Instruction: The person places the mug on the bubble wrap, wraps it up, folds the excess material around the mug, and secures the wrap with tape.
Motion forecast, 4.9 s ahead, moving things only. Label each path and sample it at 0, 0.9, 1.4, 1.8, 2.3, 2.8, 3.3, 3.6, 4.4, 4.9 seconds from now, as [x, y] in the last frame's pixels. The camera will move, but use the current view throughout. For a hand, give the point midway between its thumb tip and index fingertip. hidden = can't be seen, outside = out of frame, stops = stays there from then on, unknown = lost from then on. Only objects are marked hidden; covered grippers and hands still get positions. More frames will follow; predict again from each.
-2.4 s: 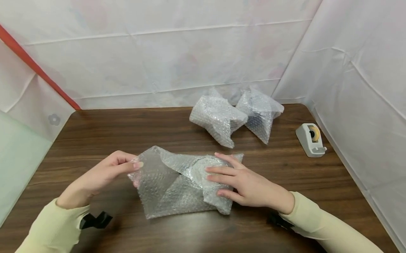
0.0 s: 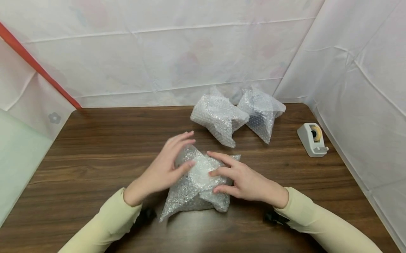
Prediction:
left hand: [190, 152] [188, 149] [205, 167] [208, 173] stops
right hand: [207, 186] [207, 186] [206, 172] [211, 169] [279, 132] [315, 137] [315, 142] [319, 145] [331, 153] [321, 160]

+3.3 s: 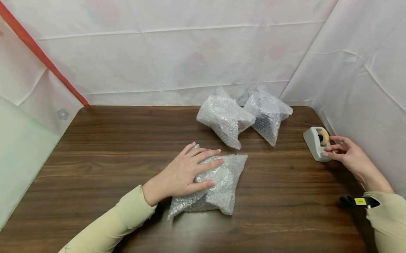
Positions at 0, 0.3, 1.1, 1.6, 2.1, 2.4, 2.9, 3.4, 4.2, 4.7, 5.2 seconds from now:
strip of clear tape: hidden hidden [336, 152] [333, 159] [332, 159] [331, 163] [306, 165] [246, 169] [223, 169] [220, 168] [221, 171]
right hand: [322, 145] [326, 149] [338, 157] [327, 164] [329, 164] [328, 167] [302, 165] [243, 170] [217, 171] [214, 170] [218, 174]

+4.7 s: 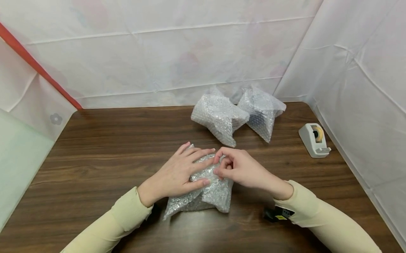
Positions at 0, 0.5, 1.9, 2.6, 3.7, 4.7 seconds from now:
bubble-wrapped mug: [204, 181] [204, 181] [204, 181] [202, 179] [172, 157] [154, 127]
left hand: [209, 170] [209, 171] [209, 171] [202, 184] [181, 164] [159, 127]
right hand: [209, 169] [213, 173] [210, 182] [215, 182] [185, 150] [237, 139]

